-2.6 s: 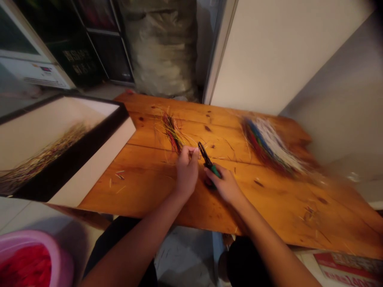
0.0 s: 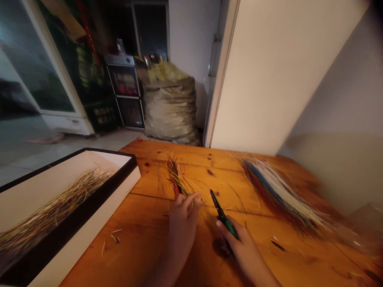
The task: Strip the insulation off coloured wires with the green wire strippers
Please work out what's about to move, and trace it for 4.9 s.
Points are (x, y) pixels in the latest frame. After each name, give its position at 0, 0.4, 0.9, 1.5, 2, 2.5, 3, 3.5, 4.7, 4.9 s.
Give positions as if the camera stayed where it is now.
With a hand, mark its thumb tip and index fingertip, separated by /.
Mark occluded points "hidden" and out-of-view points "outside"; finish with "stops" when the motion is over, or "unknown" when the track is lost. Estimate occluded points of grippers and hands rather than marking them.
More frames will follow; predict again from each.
green-handled wire strippers: (223, 218) (224, 215) (220, 215) (223, 207) (223, 209) (218, 217) (218, 229) stops
single thin wire: (199, 197) (206, 205) (207, 208) (204, 208) (200, 217) (200, 225) (199, 233) (198, 225) (207, 231) (210, 232)
left hand: (200, 199)/(203, 199) (207, 205)/(202, 218) (206, 208)/(203, 220) (203, 209)/(198, 223) (198, 220)/(186, 238) (198, 226)/(183, 246) (194, 235)/(176, 257) (186, 225)/(187, 212) (199, 231)/(201, 223) (204, 235)/(206, 226)
right hand: (216, 221)/(220, 235) (219, 219)/(223, 230) (221, 214)/(215, 225) (224, 204)/(227, 214) (218, 217)/(227, 204) (215, 225)/(222, 208) (222, 224)/(218, 225) (215, 229)/(214, 223) (219, 228)/(220, 229) (217, 230)/(217, 232)

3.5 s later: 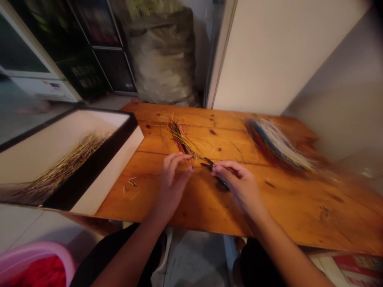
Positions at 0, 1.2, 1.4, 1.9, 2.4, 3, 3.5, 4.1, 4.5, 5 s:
single thin wire: (202, 167) (209, 172) (212, 172) (213, 173) (220, 172) (209, 173) (210, 174) (212, 174) stops
left hand: (190, 168)/(191, 159) (202, 172)/(204, 166) (207, 174)/(208, 169) (212, 174)/(213, 185) (206, 174)/(209, 184) (208, 175)/(211, 183) (210, 175)/(212, 181) (210, 177)/(208, 179) stops
right hand: (218, 168)/(216, 165) (221, 168)/(221, 169) (218, 170)/(219, 171) (219, 172)/(219, 173) (245, 156)/(247, 160) (216, 168)/(213, 172) (219, 167)/(215, 169) (220, 167)/(220, 171) (227, 162)/(221, 167) (226, 165)/(224, 167)

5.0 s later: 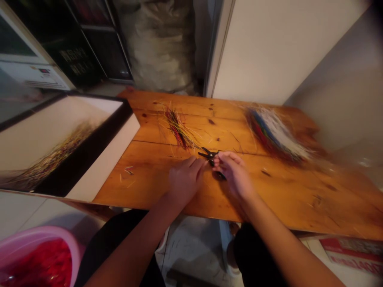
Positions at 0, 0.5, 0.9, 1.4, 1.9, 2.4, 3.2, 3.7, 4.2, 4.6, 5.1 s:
green-handled wire strippers: (215, 159) (217, 158) (227, 149) (211, 161) (211, 160) (208, 163) (209, 162) (208, 164) (208, 163) (204, 164) (208, 158)
single thin wire: (209, 161) (194, 156) (186, 150) (187, 150) (192, 152) stops
left hand: (204, 164)/(201, 168) (194, 156)/(195, 162) (187, 152)/(191, 159) (187, 150)/(191, 157) (191, 151)/(193, 159) (191, 149)/(193, 158) (194, 149)/(192, 163) (192, 149)/(189, 163) stops
right hand: (221, 154)/(220, 156) (213, 165)/(221, 150) (227, 157)/(230, 147) (216, 162)/(207, 171) (215, 162)/(207, 172) (212, 165)/(209, 178) (211, 164)/(210, 175) (211, 165)/(209, 178) (211, 165)/(208, 177) (208, 166)/(206, 177) (210, 160)/(210, 172)

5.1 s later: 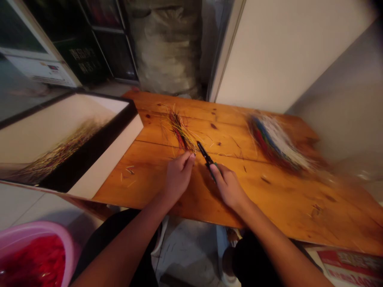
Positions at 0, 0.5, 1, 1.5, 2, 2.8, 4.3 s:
single thin wire: (195, 155) (192, 154) (196, 153) (196, 153) (197, 152) (198, 152) (199, 145)
left hand: (194, 155)/(192, 168) (190, 153)/(189, 166) (196, 154)/(194, 166) (196, 153)/(195, 165) (197, 152)/(197, 163) (197, 152)/(197, 165) (198, 146)/(199, 152)
right hand: (211, 164)/(210, 176) (219, 163)/(214, 177) (215, 167)/(211, 179) (214, 167)/(214, 181) (214, 168)/(213, 178) (213, 167)/(213, 178) (218, 162)/(217, 175)

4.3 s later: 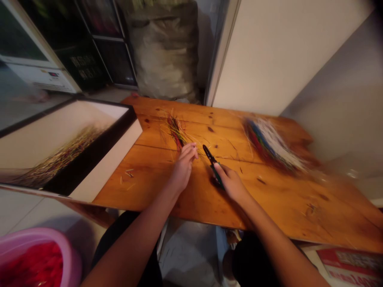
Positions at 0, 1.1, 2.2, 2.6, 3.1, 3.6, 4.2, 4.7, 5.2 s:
green-handled wire strippers: (214, 163) (211, 163) (240, 159) (236, 162) (237, 163) stops
single thin wire: (196, 148) (195, 151) (204, 153) (216, 159) (216, 156) (217, 157) (216, 157) stops
left hand: (195, 149)/(196, 155) (193, 142)/(195, 150) (197, 140)/(203, 147) (215, 151)/(219, 160) (217, 149)/(217, 158) (218, 150)/(219, 161) (213, 146)/(217, 157) stops
right hand: (214, 164)/(214, 177) (218, 161)/(203, 172) (248, 153)/(229, 166) (243, 158)/(226, 170) (242, 157)/(230, 173) (241, 162)/(230, 175) (248, 159)/(229, 169) stops

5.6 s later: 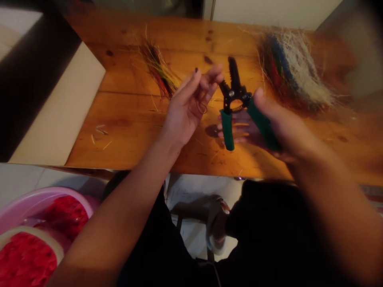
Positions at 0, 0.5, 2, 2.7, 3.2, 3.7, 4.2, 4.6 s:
green-handled wire strippers: (236, 104) (238, 103) (235, 103) (231, 100) (222, 104) (214, 103) (205, 105) (202, 104)
single thin wire: (202, 89) (197, 91) (200, 89) (188, 84) (181, 83) (185, 82) (176, 86) (165, 83)
left hand: (199, 72)/(204, 87) (194, 73)/(201, 85) (200, 77)/(206, 89) (183, 75)/(186, 86) (180, 74)/(182, 86) (186, 76)/(188, 89) (170, 78)/(172, 87) (159, 78)/(164, 87)
right hand: (253, 83)/(224, 112) (255, 84)/(223, 113) (252, 85)/(220, 113) (240, 90)/(215, 116) (235, 91)/(208, 121) (219, 94)/(204, 122) (207, 98)/(202, 124) (200, 100)/(206, 119)

